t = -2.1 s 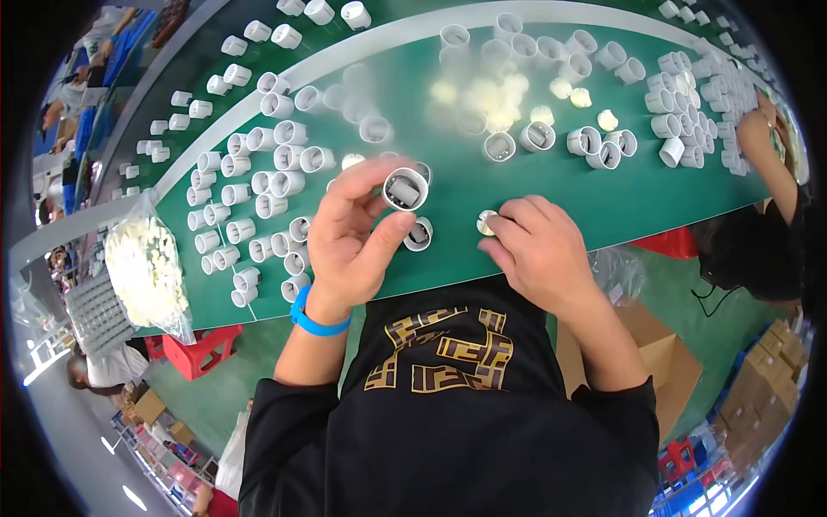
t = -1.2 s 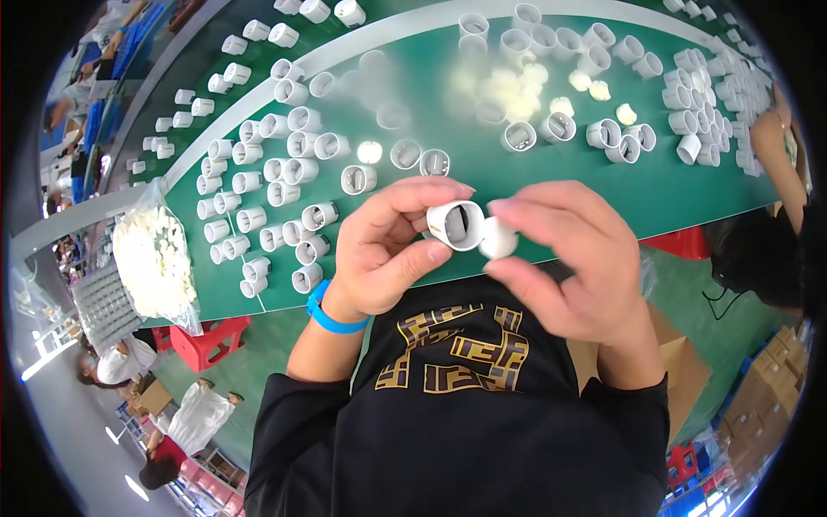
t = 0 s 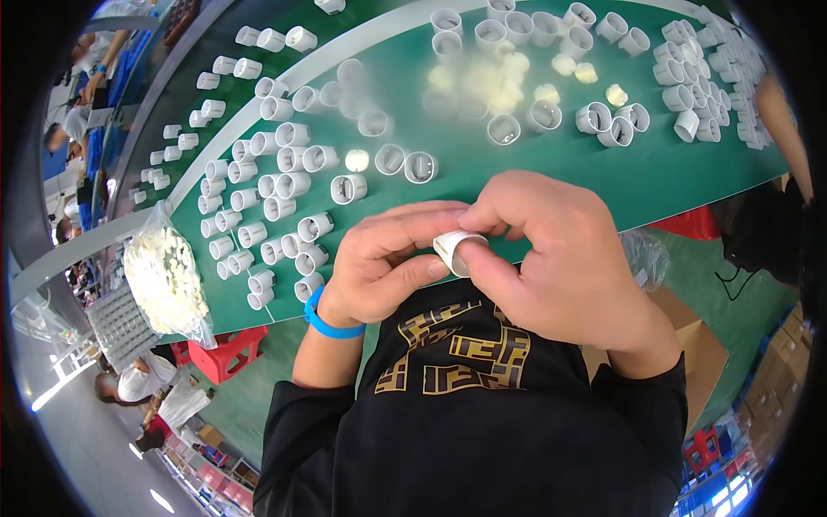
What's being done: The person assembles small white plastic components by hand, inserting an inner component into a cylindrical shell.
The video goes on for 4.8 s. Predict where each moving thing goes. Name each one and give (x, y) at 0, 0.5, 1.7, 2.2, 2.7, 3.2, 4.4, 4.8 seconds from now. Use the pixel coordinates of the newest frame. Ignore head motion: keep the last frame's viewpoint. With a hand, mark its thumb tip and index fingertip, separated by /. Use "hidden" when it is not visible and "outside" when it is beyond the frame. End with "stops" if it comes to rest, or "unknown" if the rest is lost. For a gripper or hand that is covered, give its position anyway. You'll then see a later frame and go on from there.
white cylindrical shell: (459, 252) (421, 59) hidden hidden hidden hidden hidden hidden
white cylindrical shell: hidden hidden (355, 143) (435, 214) (436, 241) (464, 248) hidden hidden
round white plastic insert: hidden hidden (538, 188) (522, 209) (447, 255) hidden hidden hidden
round white plastic insert: hidden hidden hidden hidden hidden hidden (548, 164) (535, 183)
left hand: (441, 268)/(462, 216) (415, 79)/(418, 32) (373, 170)/(358, 112) (439, 243)/(437, 181) (435, 263)/(446, 210) (449, 266)/(469, 216) outside (388, 76)/(379, 13)
right hand: (474, 244)/(477, 227) (563, 117)/(566, 99) (554, 211)/(550, 191) (532, 231)/(525, 188) (477, 266)/(448, 233) (474, 240)/(476, 222) (570, 152)/(560, 141) (543, 198)/(546, 171)

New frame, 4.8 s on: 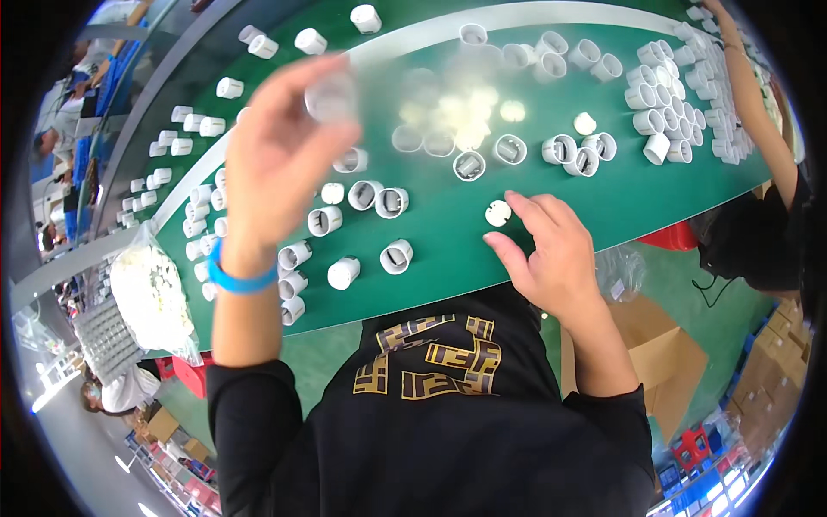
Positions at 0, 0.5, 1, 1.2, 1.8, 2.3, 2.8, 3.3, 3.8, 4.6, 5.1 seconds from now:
white cylindrical shell: (332, 100) (410, 242) (410, 248) (412, 251) (378, 179) hidden hidden hidden hidden hidden hidden
round white plastic insert: (498, 213) (411, 251) (410, 254) (412, 255) hidden hidden hidden hidden hidden hidden hidden
white cylindrical shell: hidden hidden hidden hidden hidden hidden (392, 61) (420, 243) (420, 243) (441, 252) (436, 249)
round white plastic insert: hidden hidden hidden hidden hidden hidden (526, 206) (461, 251) (424, 253) (443, 255) (438, 251)
left hand: (352, 122)/(344, 58) (417, 254)/(407, 212) (417, 258)/(406, 221) (419, 258)/(410, 225) (384, 186)/(380, 143) (377, 26)/(377, 0) (394, 86)/(399, 50) (430, 259)/(420, 215) (426, 264)/(420, 224) (439, 253)/(439, 223) (435, 270)/(434, 223)
right hand: (506, 227)/(509, 202) (421, 272)/(418, 234) (419, 271)/(416, 237) (425, 257)/(422, 234) (462, 173)/(469, 158) (526, 121)/(519, 106) (538, 210)/(540, 195) (468, 270)/(466, 226) (431, 273)/(429, 239) (447, 250)/(450, 233) (438, 275)/(426, 247)

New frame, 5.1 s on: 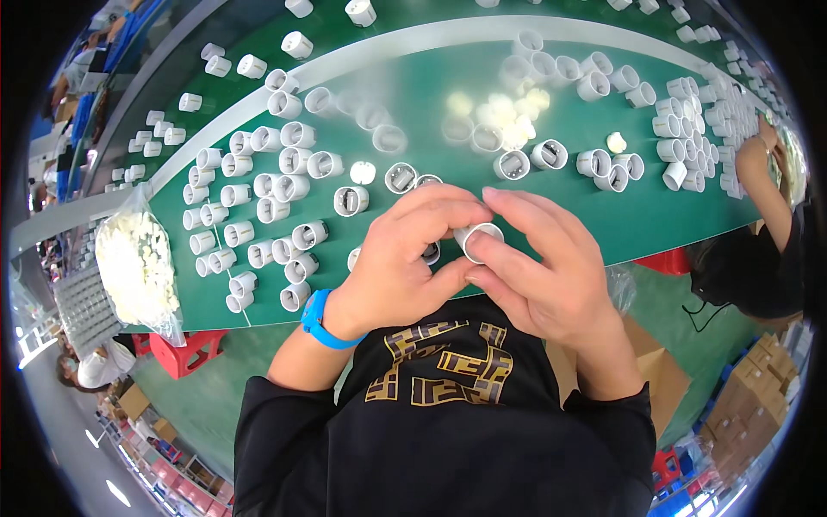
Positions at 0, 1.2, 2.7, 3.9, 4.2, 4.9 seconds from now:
round white plastic insert: hidden hidden (555, 222) (473, 237) stops
left hand: (473, 263)/(484, 215) (479, 273)/(493, 226) (494, 77)/(504, 51) (458, 246)/(464, 203) (462, 251)/(465, 208) (466, 252)/(473, 210)
right hand: (479, 268)/(477, 238) (480, 292)/(493, 247) (569, 223)/(568, 226) (475, 258)/(480, 218) (481, 246)/(481, 220) (483, 232)/(490, 220)

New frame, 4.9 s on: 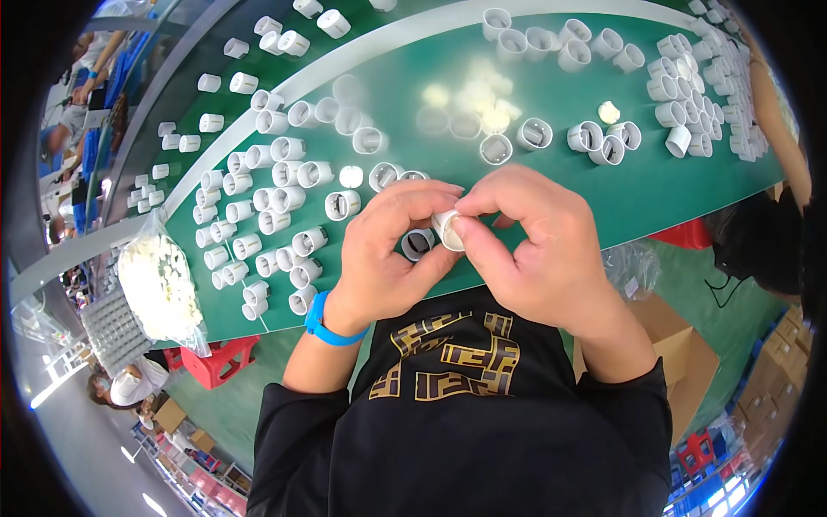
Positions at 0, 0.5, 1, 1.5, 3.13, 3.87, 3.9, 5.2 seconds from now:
white cylindrical shell: (451, 229) (461, 235) (465, 210) (395, 2) hidden hidden hidden hidden
white cylindrical shell: (496, 23) (496, 23) (496, 23) (496, 23) (453, 259) (464, 261) (463, 257) hidden
white cylindrical shell: (512, 44) (512, 44) (512, 44) (512, 44) (512, 44) (512, 44) (512, 44) (490, 29)
left hand: (458, 242)/(457, 199) (469, 253)/(467, 210) (460, 221)/(467, 180) (389, 13)/outside (449, 272)/(466, 223) (449, 276)/(474, 230) (450, 272)/(474, 226) (485, 53)/(490, 21)
right hand: (468, 221)/(471, 208) (476, 226)/(480, 214) (482, 203)/(485, 183) (510, 118)/(521, 114) (485, 275)/(479, 267) (486, 279)/(474, 256) (485, 275)/(473, 252) (560, 199)/(544, 180)

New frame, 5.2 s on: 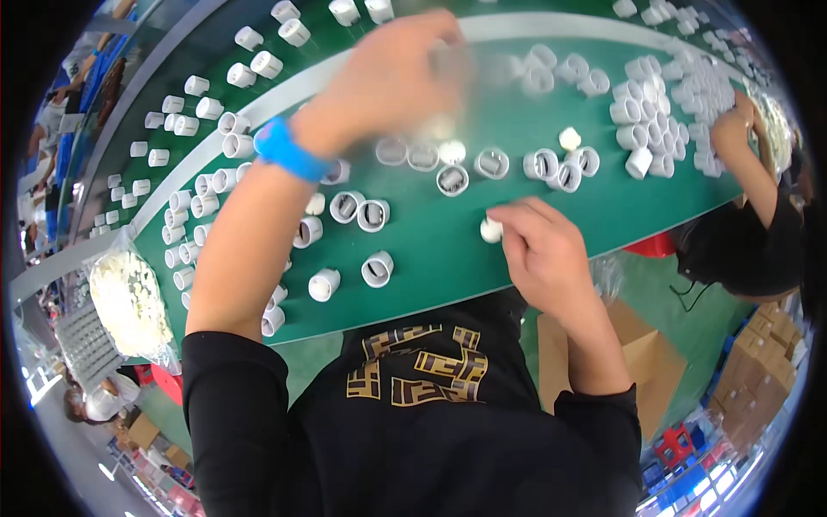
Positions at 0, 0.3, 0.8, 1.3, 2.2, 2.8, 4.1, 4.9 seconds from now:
white cylindrical shell: (448, 62) (351, 192) (381, 264) (398, 274) (397, 250) hidden hidden hidden
round white plastic insert: (492, 229) (491, 228) (494, 231) (410, 282) (411, 248) hidden hidden hidden
white cylindrical shell: hidden hidden hidden hidden hidden hidden (389, 267) (382, 288)
round white plastic insert: hidden hidden hidden hidden hidden (477, 149) (444, 273) (393, 301)
left hand: (443, 84)/(450, 51) (354, 209)/(354, 153) (391, 287)/(382, 230) (402, 290)/(404, 246) (395, 256)/(403, 213) (393, 26)/outside (387, 291)/(384, 241) (371, 313)/(398, 256)
right hand: (513, 226)/(496, 209) (513, 236)/(498, 217) (498, 251)/(492, 215) (420, 302)/(411, 266) (428, 223)/(433, 206) (482, 158)/(481, 147) (451, 287)/(447, 258) (409, 321)/(405, 306)

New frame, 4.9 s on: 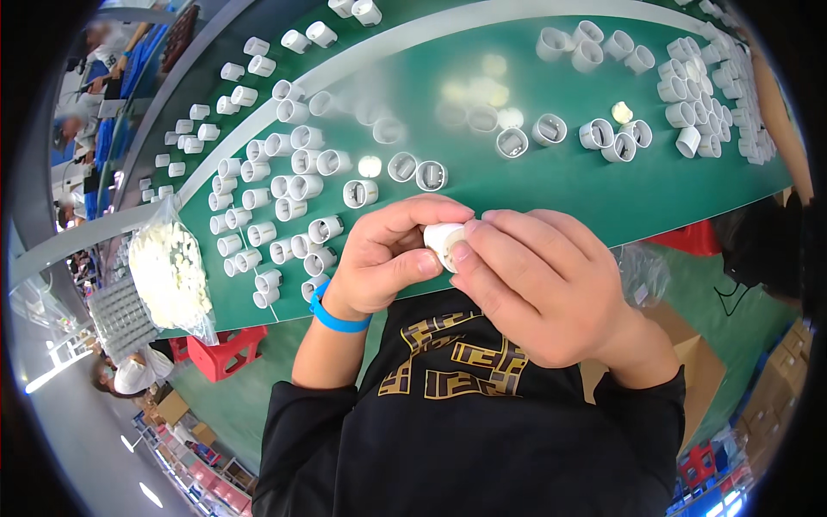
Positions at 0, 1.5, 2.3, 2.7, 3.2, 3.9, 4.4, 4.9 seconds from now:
white cylindrical shell: (442, 240) (467, 255) hidden hidden hidden hidden hidden hidden
white cylindrical shell: hidden hidden hidden hidden (378, 202) (450, 235) stops
round white plastic insert: hidden hidden hidden hidden (513, 194) (457, 228) (455, 242) (458, 239)
left hand: (430, 265)/(460, 210) (443, 269)/(480, 225) (404, 13)/outside outside (392, 230)/(369, 171) (464, 257)/(455, 205) (461, 252)/(451, 203) (457, 246)/(460, 206)
right hand: (470, 276)/(468, 254) (488, 273)/(478, 255) (522, 86)/(514, 84) (511, 218)/(505, 203) (522, 213)/(510, 182) (450, 258)/(459, 209) (444, 274)/(456, 221) (458, 269)/(459, 220)

